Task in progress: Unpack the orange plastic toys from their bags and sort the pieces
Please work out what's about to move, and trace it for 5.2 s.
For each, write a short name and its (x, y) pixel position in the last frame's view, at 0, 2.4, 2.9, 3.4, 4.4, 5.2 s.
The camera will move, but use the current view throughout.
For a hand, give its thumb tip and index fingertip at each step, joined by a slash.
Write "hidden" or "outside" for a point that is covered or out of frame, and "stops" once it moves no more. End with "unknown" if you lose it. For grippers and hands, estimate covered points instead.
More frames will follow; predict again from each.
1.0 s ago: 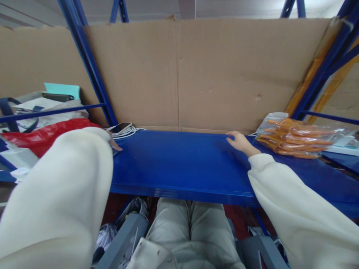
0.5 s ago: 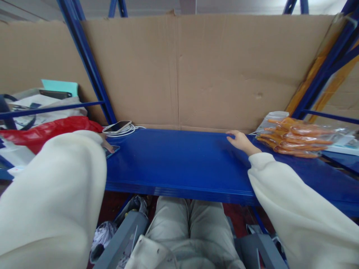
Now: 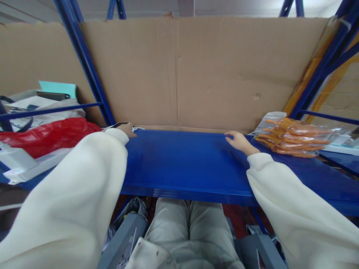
clear plastic toy bag with colorful header: (293, 128) (292, 131) (263, 133) (237, 134) (200, 145) (198, 143)
right hand: (226, 137)/(222, 134) (296, 128)/(289, 128) unknown

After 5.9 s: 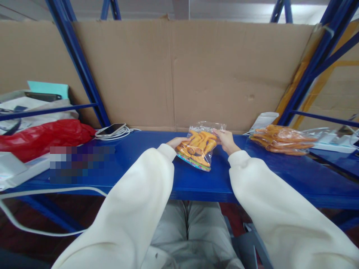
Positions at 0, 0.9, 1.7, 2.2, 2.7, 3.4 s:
clear plastic toy bag with colorful header: (199, 146) (197, 137) (195, 136) (197, 125) stops
left hand: (191, 140)/(194, 141) (187, 131)/(190, 133) (188, 134)/(189, 139) (186, 115)/(191, 118) (188, 112)/(192, 114) (187, 110)/(190, 112)
right hand: (210, 130)/(213, 131) (205, 132)/(202, 133) (205, 134)/(203, 134) (210, 116)/(204, 115) (211, 112)/(209, 112) (210, 111)/(208, 111)

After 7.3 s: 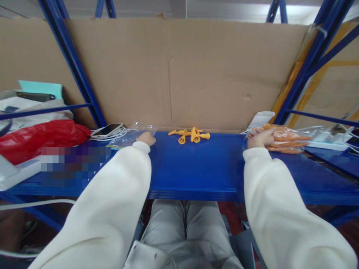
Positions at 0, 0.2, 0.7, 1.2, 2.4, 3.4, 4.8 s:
clear plastic toy bag with colorful header: (282, 133) (282, 133) (279, 128) (210, 123) (191, 150) (191, 152) (192, 124)
left hand: (154, 140)/(152, 136) (153, 137)/(152, 135) (153, 137)/(154, 136) (176, 124)/(177, 124) (186, 141)/(189, 137) (187, 143)/(192, 139) (183, 119)/(183, 115)
right hand: (273, 130)/(261, 128) (275, 133)/(263, 130) (263, 123)/(257, 123) (231, 112)/(233, 120) (206, 132)/(206, 132) (205, 133)/(208, 132) unknown

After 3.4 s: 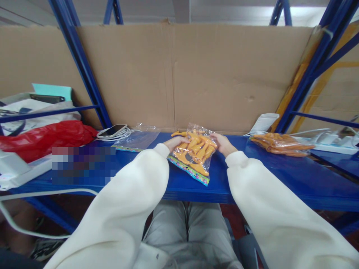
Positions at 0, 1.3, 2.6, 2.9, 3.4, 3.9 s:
clear plastic toy bag with colorful header: (194, 153) (195, 125) (198, 120) (191, 96) (175, 108) (143, 132)
left hand: (190, 144)/(196, 140) (186, 120)/(186, 116) (184, 107)/(186, 100) (170, 87)/(169, 81) (157, 106)/(155, 93) (132, 128)/(133, 125)

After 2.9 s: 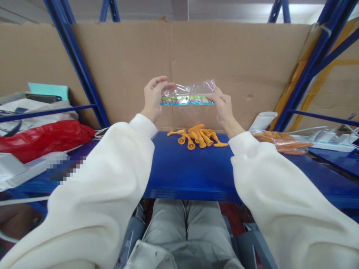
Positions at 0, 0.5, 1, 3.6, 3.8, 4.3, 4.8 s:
clear plastic toy bag with colorful header: (188, 94) (172, 106) (141, 131) (137, 131) stops
left hand: (167, 86)/(167, 80) (155, 105)/(152, 92) (130, 128)/(131, 124) (166, 123)/(166, 120) (173, 125)/(174, 121) (180, 136)/(181, 131) (182, 136)/(184, 132)
right hand: (204, 94)/(200, 92) (188, 128)/(187, 131) (195, 141)/(192, 139) (260, 127)/(267, 121) (266, 134)/(284, 127) (276, 146)/(293, 138) (279, 135)/(288, 125)

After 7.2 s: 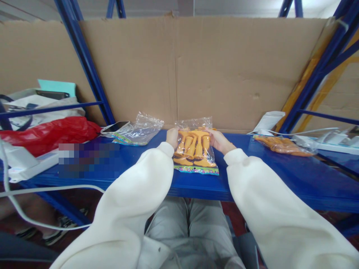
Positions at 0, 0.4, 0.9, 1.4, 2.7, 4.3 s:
clear plastic toy bag with colorful header: (195, 147) (195, 138) (200, 127) (200, 125) (199, 111) (193, 93)
left hand: (180, 127)/(181, 127) (179, 122)/(183, 124) (191, 127)/(194, 125) (189, 120)/(182, 110) (192, 112)/(183, 102) (186, 108)/(187, 108)
right hand: (203, 128)/(203, 130) (198, 132)/(194, 130) (212, 120)/(207, 120) unknown

